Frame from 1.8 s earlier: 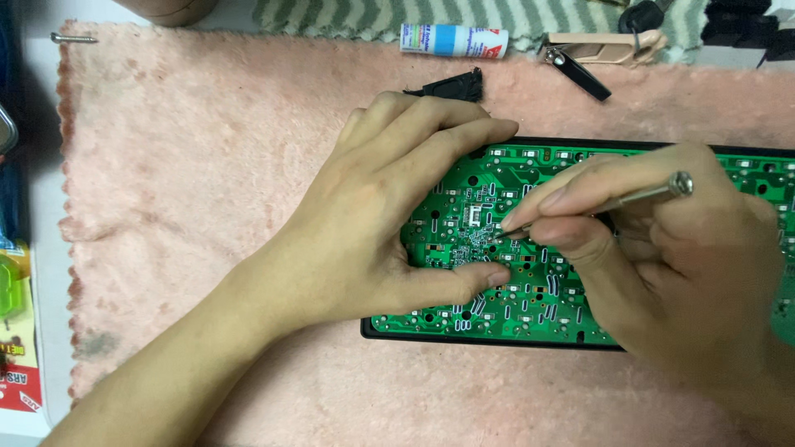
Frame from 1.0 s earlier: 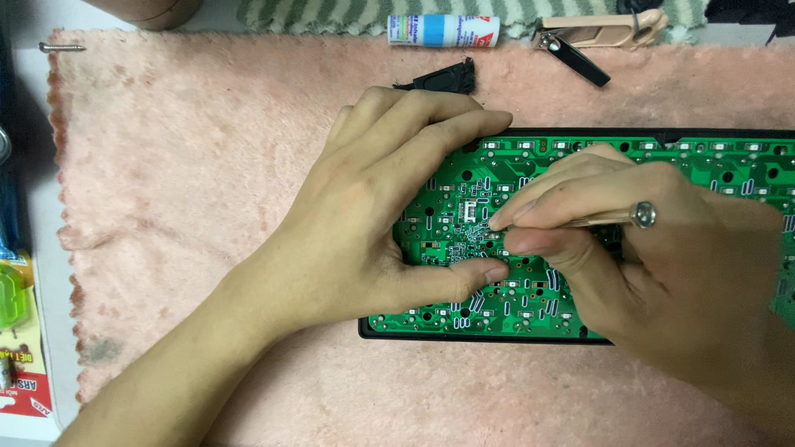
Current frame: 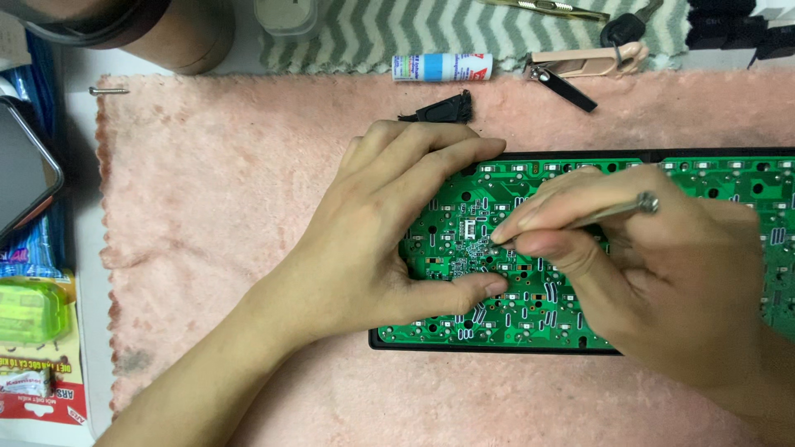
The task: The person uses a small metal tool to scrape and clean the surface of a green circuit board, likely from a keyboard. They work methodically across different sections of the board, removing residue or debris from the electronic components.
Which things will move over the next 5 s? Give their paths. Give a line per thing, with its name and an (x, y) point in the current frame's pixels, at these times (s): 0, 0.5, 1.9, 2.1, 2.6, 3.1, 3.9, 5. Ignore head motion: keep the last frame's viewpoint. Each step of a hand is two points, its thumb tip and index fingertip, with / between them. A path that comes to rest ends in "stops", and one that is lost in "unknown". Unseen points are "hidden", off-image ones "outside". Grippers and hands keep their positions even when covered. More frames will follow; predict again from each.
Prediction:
small metal precision screwdriver: (586, 220) (569, 232) (569, 235) (570, 234) (606, 206) (623, 206) (442, 117) (524, 273)
small black cleaning brush: (441, 110) (441, 110) (441, 110) (441, 110) (441, 110) (441, 110) (424, 117) (503, 274)
left hand: (505, 296)/(497, 152) (505, 295)/(498, 151) (508, 295)/(500, 152) (508, 294)/(500, 153) (507, 294)/(499, 152) (506, 298)/(500, 152) (234, 116)/(276, 103) (334, 119)/(344, 109)
right hand: (522, 235)/(534, 224) (511, 255)/(514, 231) (511, 253)/(509, 235) (512, 251)/(512, 230) (552, 219)/(565, 207) (571, 213)/(567, 209) (443, 146)/(439, 115) (523, 265)/(534, 279)

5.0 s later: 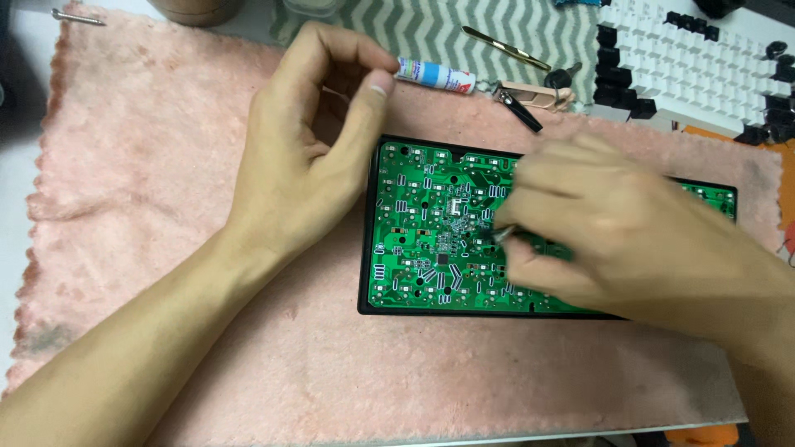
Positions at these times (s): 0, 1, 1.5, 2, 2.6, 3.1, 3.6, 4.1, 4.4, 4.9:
small metal precision screwdriver: (504, 233) hidden hidden hidden (501, 255) (472, 239) stops
small black cleaning brush: (489, 233) (557, 132) stops
left hand: (381, 80)/(387, 75) (468, 195)/(469, 140) (472, 220)/(476, 134) (471, 231)/(482, 136) (492, 234)/(477, 136) (485, 230)/(476, 137) stops
right hand: (504, 227)/(512, 237) (652, 174)/(601, 152) unknown

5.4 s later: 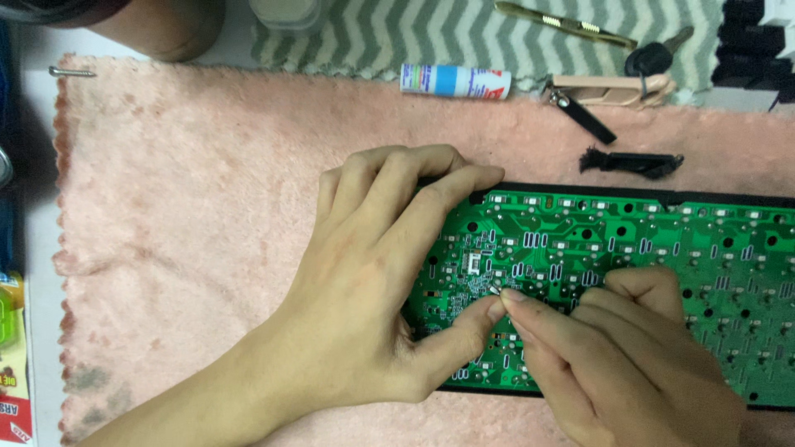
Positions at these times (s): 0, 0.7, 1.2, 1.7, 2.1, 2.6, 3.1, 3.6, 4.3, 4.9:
small metal precision screwdriver: (497, 292) (494, 287) (585, 302) (724, 325) (628, 336) (624, 344) (616, 358) (613, 361) (647, 334) (611, 335)
left hand: (500, 314)/(494, 182) (499, 311)/(499, 181) (496, 321)/(499, 183) (509, 304)/(493, 188) (492, 339)/(494, 188) (504, 335)/(492, 186) (505, 334)/(492, 186) (497, 333)/(493, 185) (503, 337)/(494, 188) (511, 336)/(498, 186)
right hand: (525, 324)/(511, 303) (518, 321)/(509, 297) (551, 347)/(528, 295) (672, 309)/(624, 268) (574, 317)/(582, 300) (563, 322)/(577, 312) (559, 331)/(574, 311) (548, 327)/(559, 323) (578, 315)/(597, 302) (577, 330)/(566, 302)

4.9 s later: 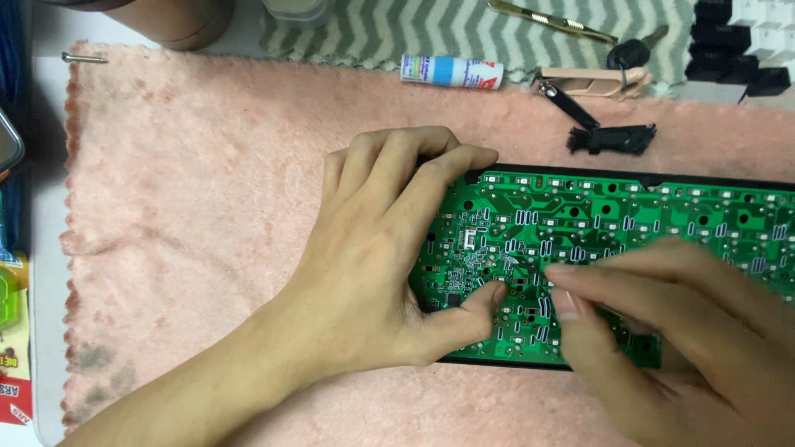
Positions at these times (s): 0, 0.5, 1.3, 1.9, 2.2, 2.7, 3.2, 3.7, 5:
small metal precision screwdriver: (593, 303) (571, 306) (584, 295) (575, 298) (568, 297) (566, 294) hidden hidden (548, 292)
right hand: (563, 301)/(553, 275) (532, 300)/(529, 290) (538, 286)/(531, 281) (523, 285)/(527, 285) (519, 278)/(528, 295) (521, 297)/(526, 292) (527, 282)/(541, 295) (522, 280)/(575, 328) (521, 293)/(528, 295)

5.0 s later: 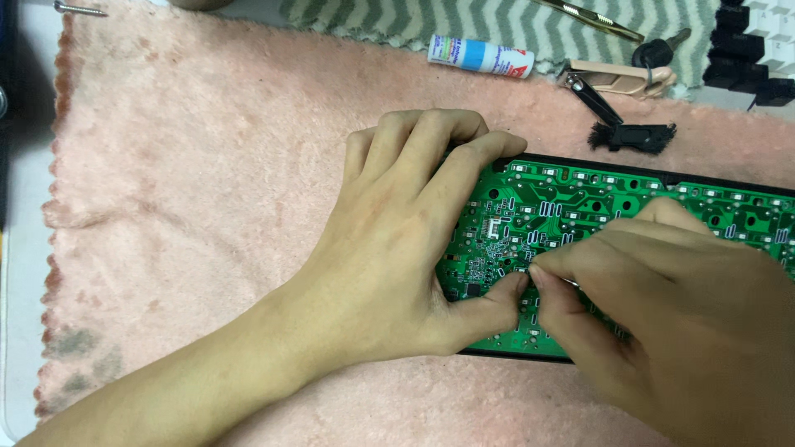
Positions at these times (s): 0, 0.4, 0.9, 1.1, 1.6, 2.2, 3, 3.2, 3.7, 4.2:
small metal precision screwdriver: (571, 283) (576, 284) (592, 293) (592, 293) (589, 293) hidden hidden (576, 283) hidden hidden
left hand: (524, 295)/(520, 150) (523, 292)/(518, 150) (526, 276)/(518, 144) (529, 280)/(521, 145) (529, 277)/(521, 145) (522, 275)/(521, 145) (525, 282)/(527, 146) (532, 299)/(530, 150) (528, 301)/(524, 146) (527, 291)/(523, 140)
right hand: (543, 283)/(549, 286) (540, 278)/(546, 297) (552, 274)/(546, 281) (550, 280)/(544, 276) (549, 277)/(544, 277) (549, 266)/(580, 320) (542, 277)/(573, 317) (553, 271)/(561, 298) (557, 268)/(591, 318) (561, 273)/(595, 324)

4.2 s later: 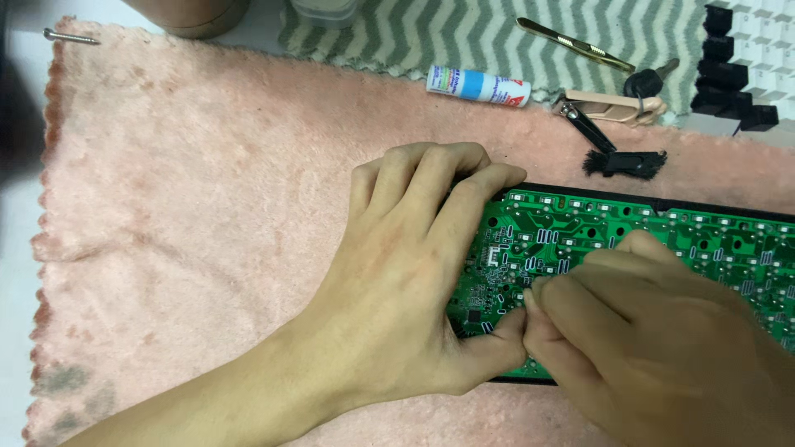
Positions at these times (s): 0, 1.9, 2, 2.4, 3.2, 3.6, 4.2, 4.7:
left hand: (525, 328)/(520, 181) (541, 328)/(526, 185) (541, 329)/(525, 185) (546, 322)/(529, 183) stops

